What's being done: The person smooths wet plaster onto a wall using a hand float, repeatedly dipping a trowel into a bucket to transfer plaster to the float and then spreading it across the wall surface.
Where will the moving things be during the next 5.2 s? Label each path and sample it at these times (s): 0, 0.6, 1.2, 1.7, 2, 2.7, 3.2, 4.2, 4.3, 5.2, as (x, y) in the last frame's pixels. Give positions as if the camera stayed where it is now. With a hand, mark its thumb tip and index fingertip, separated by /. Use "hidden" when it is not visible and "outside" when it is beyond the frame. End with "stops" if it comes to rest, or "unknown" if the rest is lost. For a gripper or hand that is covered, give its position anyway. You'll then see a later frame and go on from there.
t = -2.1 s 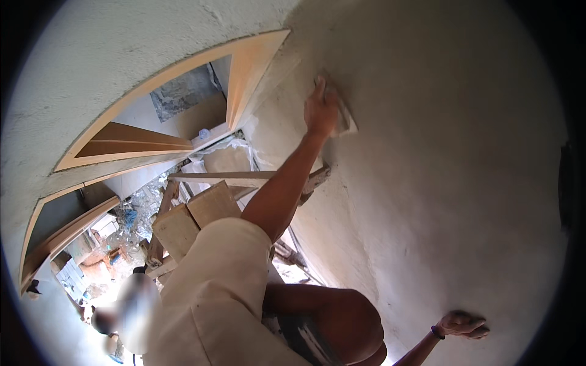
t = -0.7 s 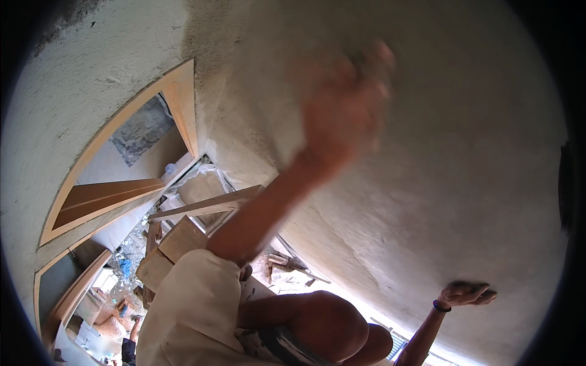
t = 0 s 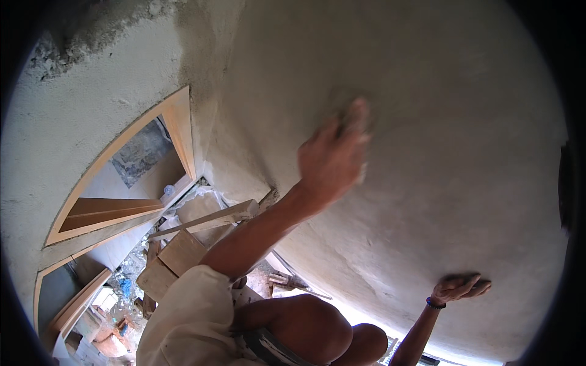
rectangular plastering hand float: (352, 135) (345, 162) (340, 142) (331, 172) (359, 154) (386, 112) (392, 185) (400, 156) (393, 171) (385, 188)
left hand: (361, 143)/(362, 107) (360, 165)/(368, 133) (344, 154)/(343, 117) (343, 176)/(343, 145) (361, 164)/(366, 128) (388, 141)/(395, 93) (393, 189)/(417, 164) (395, 181)/(415, 149) (393, 184)/(414, 153) (387, 187)/(412, 167)

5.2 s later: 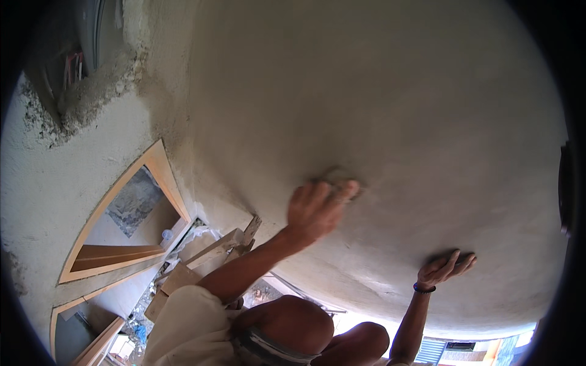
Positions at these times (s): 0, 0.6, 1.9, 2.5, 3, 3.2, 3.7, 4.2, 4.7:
rectangular plastering hand float: (333, 194) (316, 93) (310, 159) (424, 71) (415, 44) (364, 140) (393, 92) (294, 131) (292, 140)
left hand: (338, 193)/(350, 169) (336, 102)/(330, 53) (314, 160)/(312, 127) (428, 86)/(444, 39) (414, 43)/outside (371, 135)/(391, 95) (403, 94)/(420, 47) (306, 116)/(301, 79) (301, 131)/(298, 95)
right hand: (446, 262)/(460, 249) (447, 263)/(460, 251) (437, 258)/(444, 248) (437, 257)/(443, 247) (435, 255)/(438, 245) (432, 254)/(436, 244) (433, 256)/(437, 246) (433, 256)/(439, 246) (435, 260)/(443, 249)

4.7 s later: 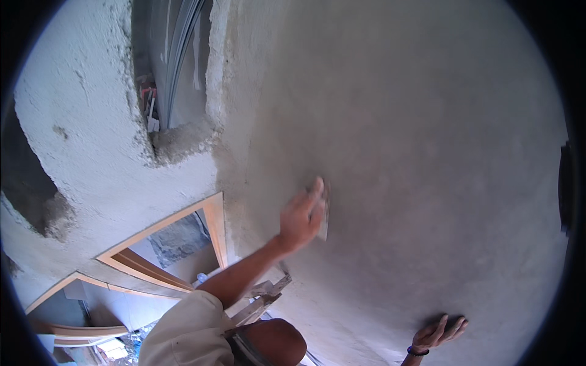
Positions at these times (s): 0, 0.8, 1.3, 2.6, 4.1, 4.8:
rectangular plastering hand float: (319, 209) (320, 207) (328, 186) (295, 155) (279, 244) (260, 205)
left hand: (327, 203)/(326, 176) (328, 204)/(330, 175) (339, 189)/(337, 157) (299, 143)/(292, 119) (270, 230)/(265, 224) (264, 208)/(258, 191)

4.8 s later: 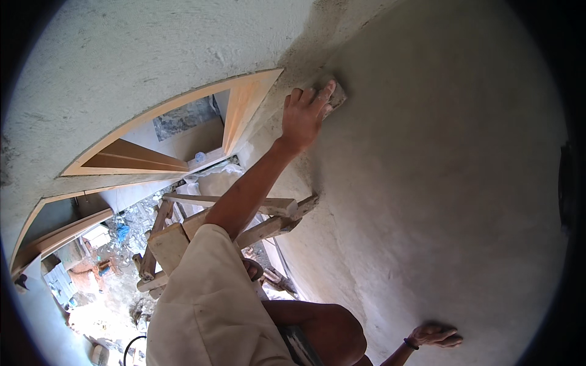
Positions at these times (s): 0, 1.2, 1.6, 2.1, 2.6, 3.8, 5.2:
rectangular plastering hand float: (325, 102) (297, 148) (333, 84) (290, 126) (330, 83) (308, 159) (332, 271)
left hand: (328, 108)/(331, 82) (299, 147)/(298, 127) (335, 90)/(337, 62) (293, 127)/(290, 107) (332, 92)/(334, 64) (305, 139)/(300, 130) (339, 265)/(347, 248)

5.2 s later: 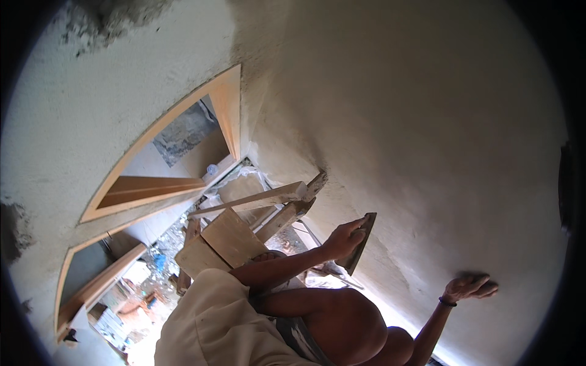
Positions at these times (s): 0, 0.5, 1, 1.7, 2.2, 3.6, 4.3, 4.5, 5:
rectangular plastering hand float: (357, 242) (349, 252) (368, 279) (376, 319) (373, 313) (371, 305) (364, 306) stops
steel trowel with wooden handle: hidden hidden (329, 357) (319, 353) (312, 353) (312, 353) (313, 357) (314, 365) outside
round plaster bucket with wire handle: hidden hidden (340, 351) (340, 351) (340, 351) (318, 349) (340, 353) stops
left hand: (362, 234)/(366, 215) (359, 243)/(359, 238) (379, 279)/(376, 275) (386, 321)/(381, 318) (384, 314)/(378, 314) (384, 304)/(377, 305) (376, 305)/(371, 306) stops
right hand: (471, 277)/(490, 274) (431, 331)/(438, 321) outside (314, 364)/(316, 361) outside outside outside outside outside

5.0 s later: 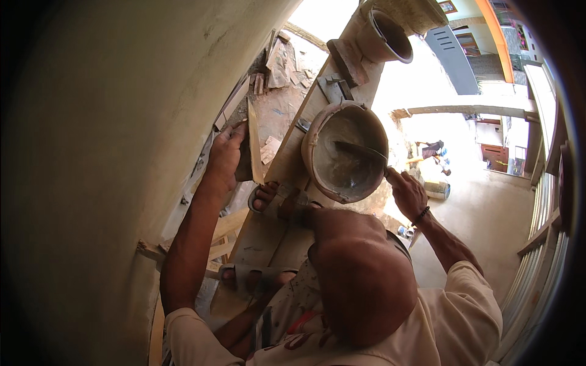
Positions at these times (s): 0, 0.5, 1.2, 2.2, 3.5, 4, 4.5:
rectangular plastering hand float: (251, 144) (263, 149) (270, 153) (295, 157) (280, 133) (281, 117) (279, 119)
steel trowel with wooden handle: (375, 158) (377, 160) (359, 170) (371, 172) (362, 119) (336, 99) (347, 85)
left hand: (244, 125)/(252, 124) (256, 130)/(263, 129) (262, 134)/(268, 132) (272, 142)/(293, 134) (249, 119)/(280, 109) (244, 106)/(271, 89) (242, 105)/(271, 90)
right hand: (399, 188)/(389, 171) (408, 186)/(395, 172) (396, 188)/(380, 174) (411, 201)/(399, 192) (409, 174)/(400, 145) (369, 181)/(369, 141) (369, 163)/(372, 130)

